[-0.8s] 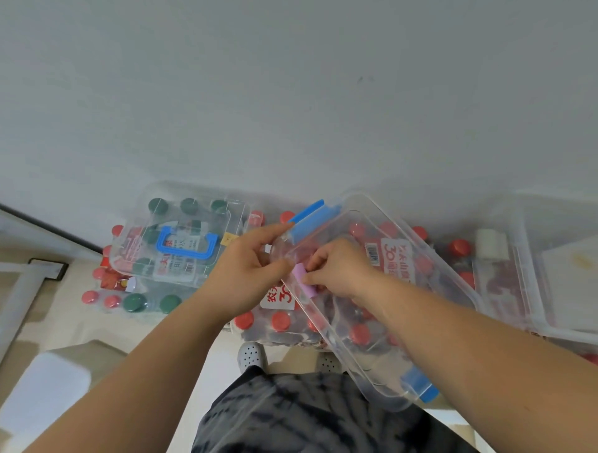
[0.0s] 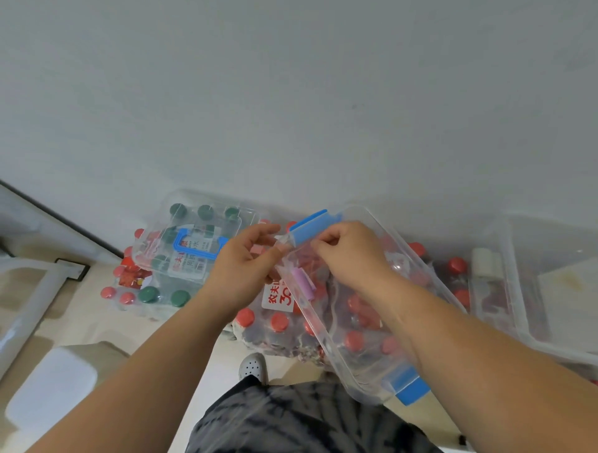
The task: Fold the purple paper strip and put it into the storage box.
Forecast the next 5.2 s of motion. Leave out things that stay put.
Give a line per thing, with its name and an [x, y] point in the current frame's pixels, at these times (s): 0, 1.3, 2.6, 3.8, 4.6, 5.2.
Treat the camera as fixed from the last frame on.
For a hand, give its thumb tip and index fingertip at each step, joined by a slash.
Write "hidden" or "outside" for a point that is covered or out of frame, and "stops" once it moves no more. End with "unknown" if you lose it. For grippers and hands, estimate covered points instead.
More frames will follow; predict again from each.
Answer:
clear storage box with blue latches: [364, 304] [360, 301] [360, 301] [350, 298] [401, 299] [415, 294]
clear lid with blue handle: [196, 239] [199, 255] [368, 297] [354, 291] [409, 291] [423, 285]
left hand: [283, 243]/[281, 226] [169, 258]/[172, 215] [318, 299]/[344, 221] [313, 266]/[312, 198] [371, 256]/[389, 199] [399, 228]/[413, 200]
right hand: [319, 243]/[320, 254] [202, 263]/[232, 231] [374, 349]/[436, 319] [396, 349]/[429, 348] [431, 361]/[490, 369] [444, 344]/[507, 370]

